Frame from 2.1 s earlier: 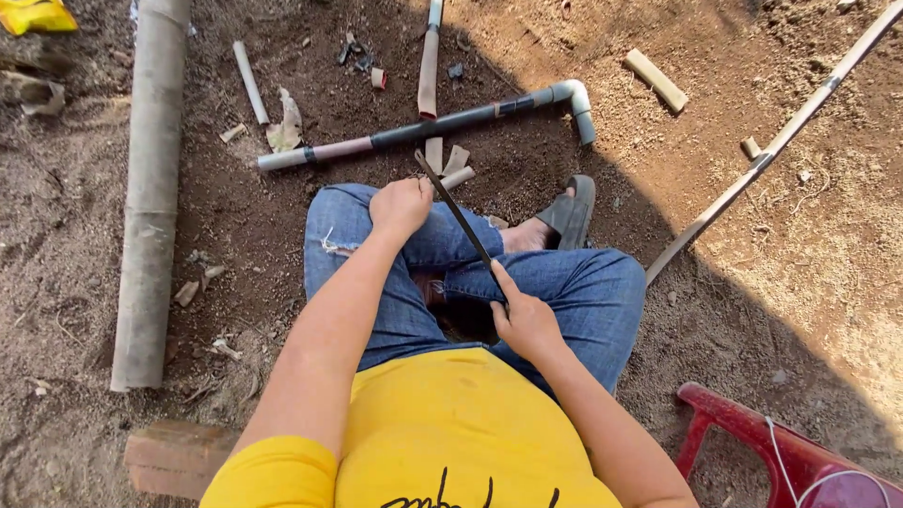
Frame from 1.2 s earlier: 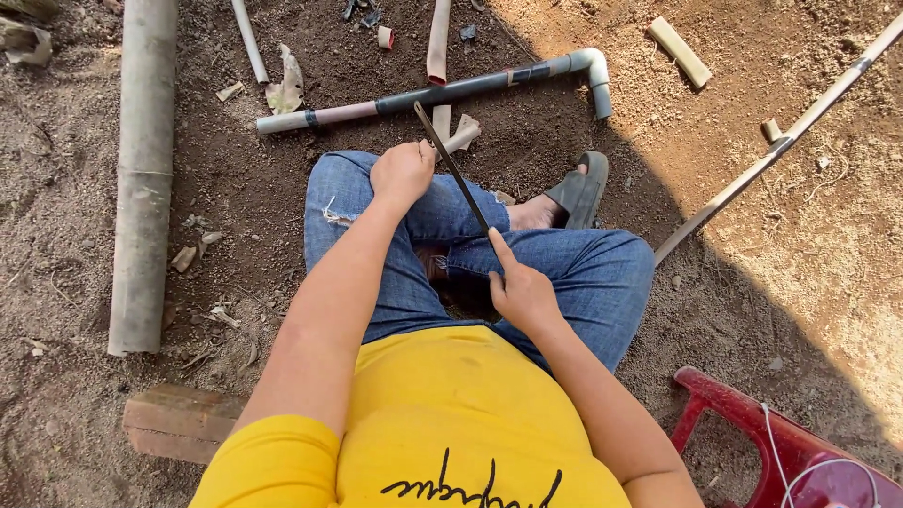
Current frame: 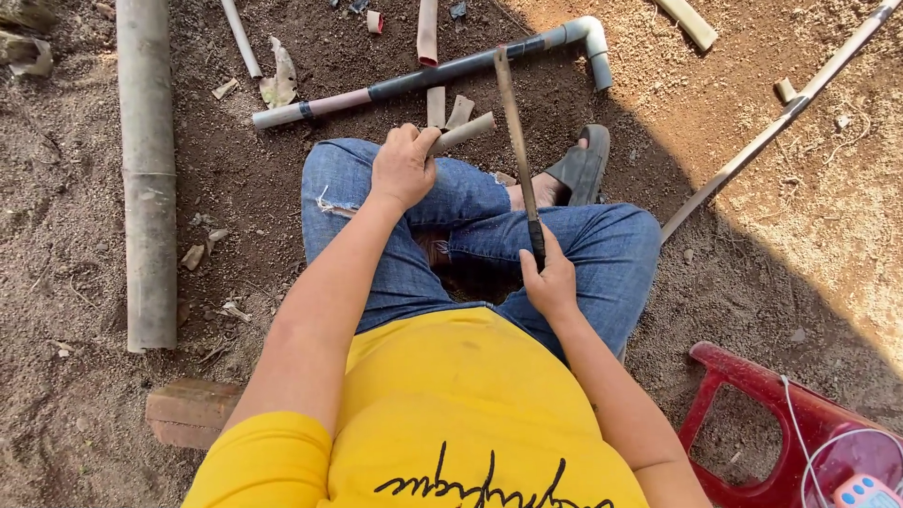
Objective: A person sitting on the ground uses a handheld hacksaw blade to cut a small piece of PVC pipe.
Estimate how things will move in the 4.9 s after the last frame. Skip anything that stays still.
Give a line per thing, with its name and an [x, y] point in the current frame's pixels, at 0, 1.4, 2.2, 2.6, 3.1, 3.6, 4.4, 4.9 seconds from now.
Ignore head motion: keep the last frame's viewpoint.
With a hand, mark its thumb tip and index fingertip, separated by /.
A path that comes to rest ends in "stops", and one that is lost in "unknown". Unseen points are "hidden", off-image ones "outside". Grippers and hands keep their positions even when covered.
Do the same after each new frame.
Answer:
hacksaw blade with black handle: [519, 155] [503, 154] [486, 165] [472, 176] [473, 189] [488, 206] [490, 208] [459, 170]
left hand: [430, 159]/[436, 138] [431, 168]/[427, 155] [440, 168]/[425, 160] [446, 163]/[436, 158] [445, 159]/[432, 161] [446, 158]/[432, 164] [440, 158]/[432, 154] [441, 159]/[425, 168]
right hand: [527, 252]/[537, 222] [522, 250]/[522, 234] [518, 251]/[515, 233] [513, 257]/[510, 221] [519, 270]/[508, 235] [532, 285]/[520, 248] [541, 289]/[528, 253] [504, 241]/[490, 207]

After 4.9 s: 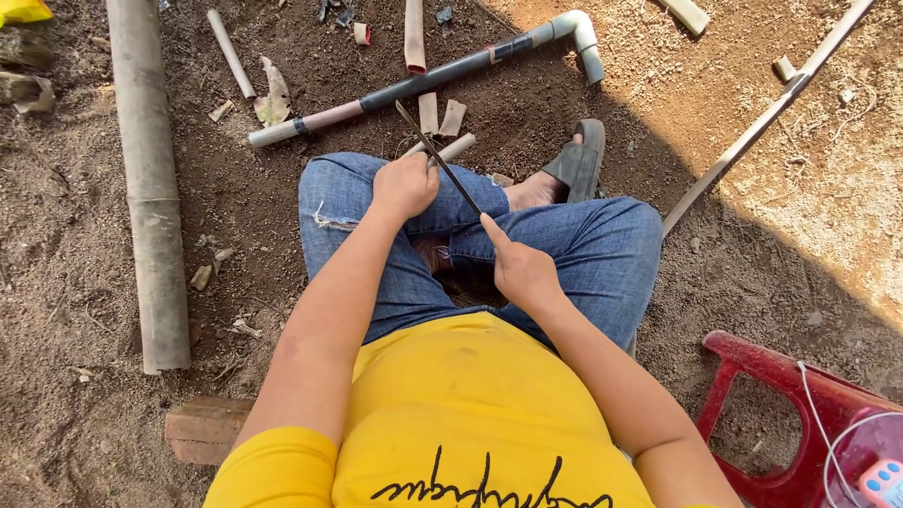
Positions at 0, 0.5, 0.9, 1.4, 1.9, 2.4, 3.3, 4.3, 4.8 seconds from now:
hacksaw blade with black handle: [453, 178] [458, 184] [485, 210] [463, 186] [448, 167] [467, 193] [453, 173] [485, 210] [475, 200]
right hand: [502, 247]/[486, 214] [508, 251]/[490, 219] [539, 284]/[523, 251] [514, 259]/[499, 227] [499, 239]/[483, 205] [520, 263]/[502, 230] [504, 244]/[487, 211] [539, 284]/[523, 250] [528, 275]/[512, 242]

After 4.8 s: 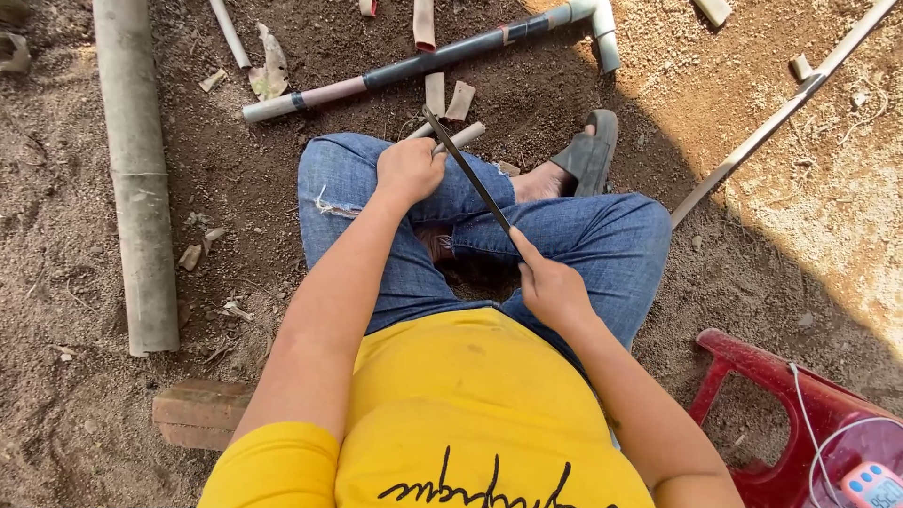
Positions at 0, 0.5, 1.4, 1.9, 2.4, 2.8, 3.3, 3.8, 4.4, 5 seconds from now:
hacksaw blade with black handle: [477, 185] [451, 156] [487, 199] [455, 160] [455, 156] [487, 194] [478, 185] [456, 160] [454, 154] [451, 151]
right hand: [529, 265]/[514, 230] [501, 232]/[485, 197] [539, 276]/[523, 242] [507, 238]/[492, 202] [508, 228]/[492, 193] [538, 270]/[524, 236] [529, 262]/[512, 226] [506, 236]/[489, 200] [502, 232]/[487, 196] [498, 223]/[482, 187]

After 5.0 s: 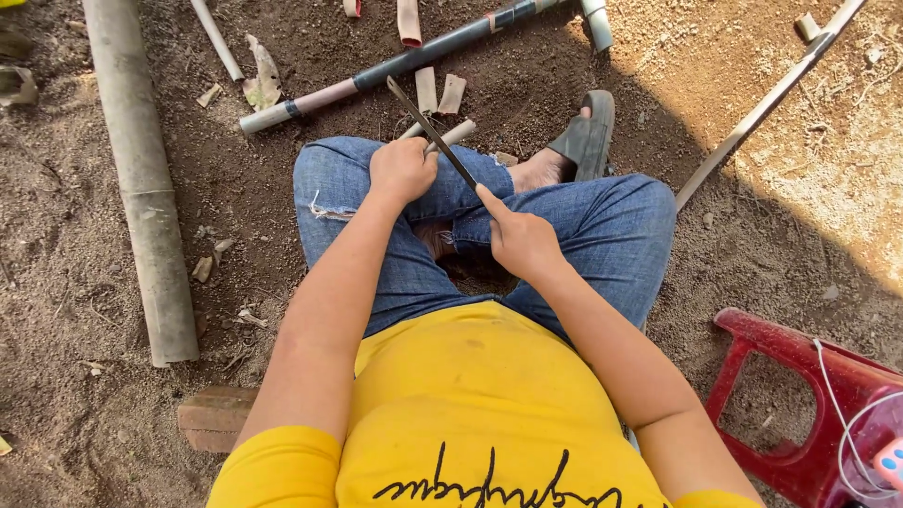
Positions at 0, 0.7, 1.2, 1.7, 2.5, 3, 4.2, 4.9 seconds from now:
hacksaw blade with black handle: [446, 151] [439, 145] [477, 181] [479, 190] [485, 194] [479, 191] [452, 160] [451, 158]
right hand: [499, 219]/[480, 185] [495, 212]/[475, 179] [531, 253]/[513, 220] [537, 266]/[517, 232] [542, 268]/[524, 233] [534, 268]/[517, 234] [506, 233]/[489, 198] [504, 231]/[485, 196]

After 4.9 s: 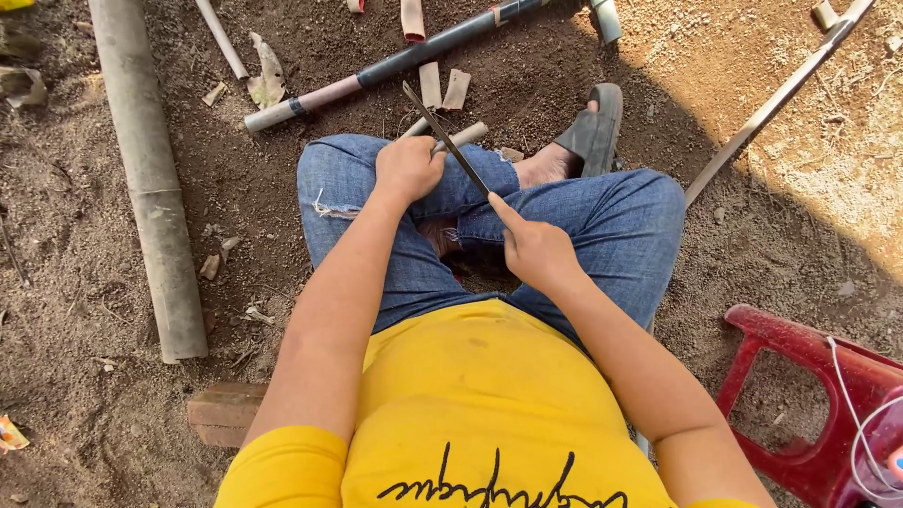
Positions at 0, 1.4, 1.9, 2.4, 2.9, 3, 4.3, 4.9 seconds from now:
hacksaw blade with black handle: [459, 155] [478, 181] [543, 164] [500, 187] [477, 179] [493, 177] [487, 193] [465, 161]
right hand: [512, 229]/[493, 194] [534, 257]/[516, 223] [556, 260]/[576, 223] [539, 262]/[541, 230] [537, 255]/[534, 233] [533, 256]/[534, 227] [537, 272]/[528, 232] [514, 235]/[498, 199]

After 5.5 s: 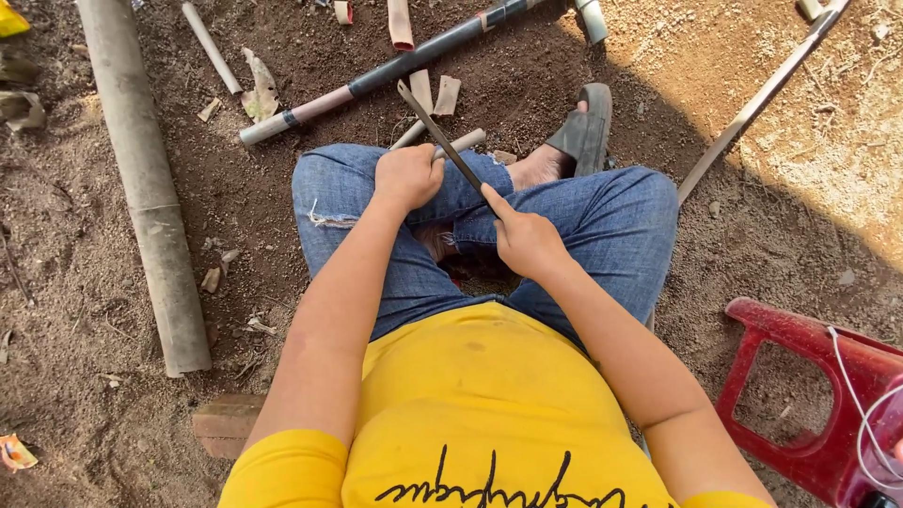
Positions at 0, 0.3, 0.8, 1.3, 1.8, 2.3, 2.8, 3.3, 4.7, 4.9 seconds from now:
hacksaw blade with black handle: [450, 151] [482, 189] [461, 163] [452, 153] [484, 189] [482, 189] [458, 160] [463, 170] [496, 180] [489, 192]
right hand: [503, 220]/[486, 187] [539, 268]/[521, 232] [513, 235]/[494, 200] [503, 224]/[486, 188] [540, 269]/[523, 230] [539, 268]/[522, 229] [510, 229]/[492, 193] [512, 237]/[493, 201] [559, 252]/[542, 215] [546, 274]/[529, 233]

